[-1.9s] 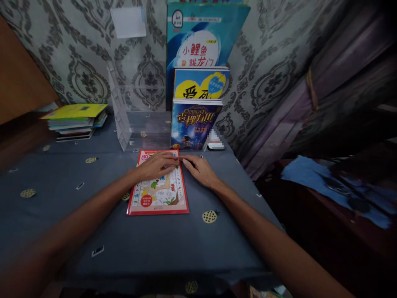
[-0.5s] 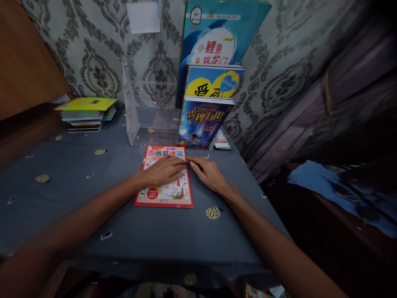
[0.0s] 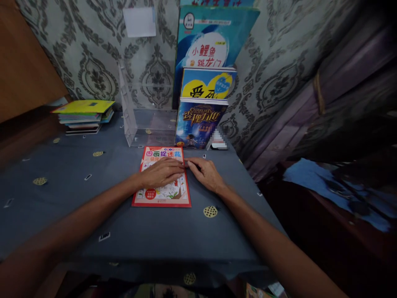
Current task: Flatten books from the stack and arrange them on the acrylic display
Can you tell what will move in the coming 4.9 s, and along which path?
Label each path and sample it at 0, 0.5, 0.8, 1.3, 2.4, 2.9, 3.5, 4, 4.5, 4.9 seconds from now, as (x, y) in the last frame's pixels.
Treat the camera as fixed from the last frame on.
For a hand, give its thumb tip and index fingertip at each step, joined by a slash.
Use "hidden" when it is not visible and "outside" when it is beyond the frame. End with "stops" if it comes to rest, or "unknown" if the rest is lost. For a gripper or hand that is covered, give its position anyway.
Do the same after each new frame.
left hand: (182, 175)/(187, 174) (184, 177)/(185, 176) (184, 178)/(186, 175) (184, 180)/(186, 178) (186, 185)/(184, 182) (185, 187)/(187, 184) (185, 186)/(186, 185) (186, 188)/(186, 188) (185, 189)/(184, 188) (188, 201)/(184, 189)
right hand: (188, 163)/(180, 161) (188, 164)/(180, 161) (189, 166)/(180, 163) (188, 166)/(179, 164) (187, 168)/(180, 167) (187, 170)/(182, 174) (187, 171)/(181, 172) (186, 171)/(183, 176) stops

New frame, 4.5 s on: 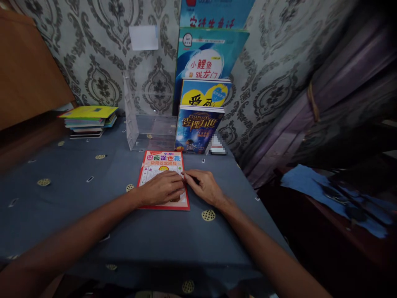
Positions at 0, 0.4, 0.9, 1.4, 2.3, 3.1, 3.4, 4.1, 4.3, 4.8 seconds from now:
red-bordered picture puzzle book: (163, 180) (163, 180) (163, 180) (163, 180) (152, 182) (150, 189) (155, 190) stops
left hand: (184, 192)/(182, 191) (186, 203)/(183, 192) (184, 211)/(181, 199) (186, 206)/(182, 200) (187, 216)/(169, 209) (161, 181)/(159, 165) (167, 185)/(176, 173) (187, 209)/(182, 198) (187, 206)/(183, 199) (186, 205)/(183, 198)
right hand: (184, 175)/(181, 181) (184, 175)/(180, 179) (186, 181)/(179, 183) (186, 187)/(179, 190) (189, 181)/(183, 184) (191, 178)/(186, 184) (193, 177)/(189, 186) (191, 179)/(188, 187) (190, 180)/(189, 190) (190, 180)/(191, 191)

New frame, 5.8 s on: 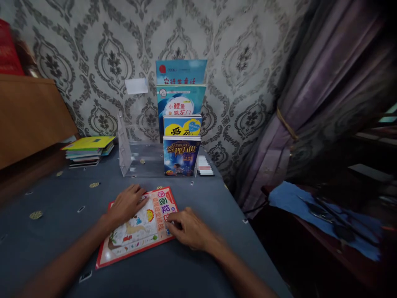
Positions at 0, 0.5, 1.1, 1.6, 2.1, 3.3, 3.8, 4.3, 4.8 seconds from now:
red-bordered picture puzzle book: (140, 223) (139, 230) (139, 225) (139, 211) (139, 211) (148, 171) stops
left hand: (147, 197)/(145, 195) (144, 197)/(143, 196) (140, 190)/(132, 198) (130, 187)/(132, 189) (124, 185)/(129, 187) (125, 170)/(138, 172) (137, 180)/(141, 178) stops
right hand: (167, 223)/(172, 234) (169, 223)/(170, 230) (172, 215)/(173, 218) (162, 187)/(162, 191) (161, 185)/(167, 176) (156, 178)/(155, 177) (155, 183)/(153, 183) (156, 184)/(153, 186) (156, 185)/(154, 187)

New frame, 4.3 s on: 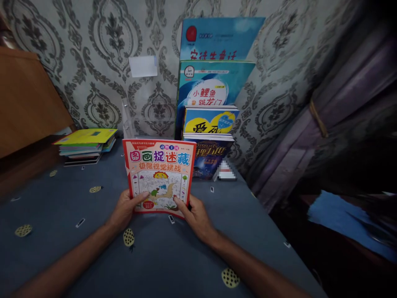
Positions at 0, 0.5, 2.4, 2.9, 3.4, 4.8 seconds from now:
right hand: (175, 198)/(169, 198) (175, 199)/(170, 199) (174, 199)/(169, 202) (174, 200)/(169, 200) (174, 200)/(168, 200) (185, 181)/(177, 180)

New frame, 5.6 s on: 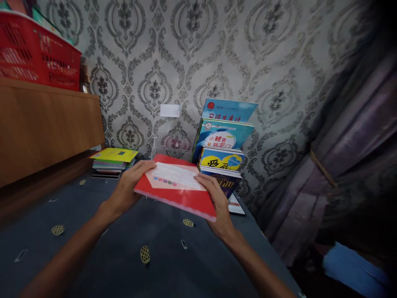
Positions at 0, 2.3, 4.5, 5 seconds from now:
red-bordered picture puzzle book: (177, 185) (178, 123) stops
left hand: (150, 178)/(158, 168) (160, 115)/(163, 120) (162, 115)/(163, 125) (163, 116)/(164, 124)
right hand: (195, 195)/(192, 179) (195, 110)/(197, 97) (199, 124)/(193, 115) (170, 204)/(161, 203)

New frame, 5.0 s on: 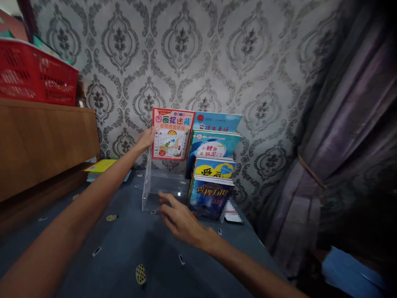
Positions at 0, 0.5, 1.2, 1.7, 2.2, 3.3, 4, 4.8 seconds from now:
thin yellow book: (104, 166) (104, 166) (104, 166) (104, 166) (104, 166) (118, 171) (111, 201) (106, 213)
left hand: (156, 128)/(158, 135) (159, 128)/(161, 135) (156, 129)/(158, 136) (155, 135)/(153, 134) (128, 182)/(127, 176) (118, 181)/(121, 180) (104, 233)/(114, 227) (100, 201)/(98, 196)
right hand: (165, 216)/(156, 216) (168, 239)/(159, 235) (172, 241)/(165, 236) (172, 239)/(165, 237) (172, 241)/(165, 240) (171, 241)/(164, 242) stops

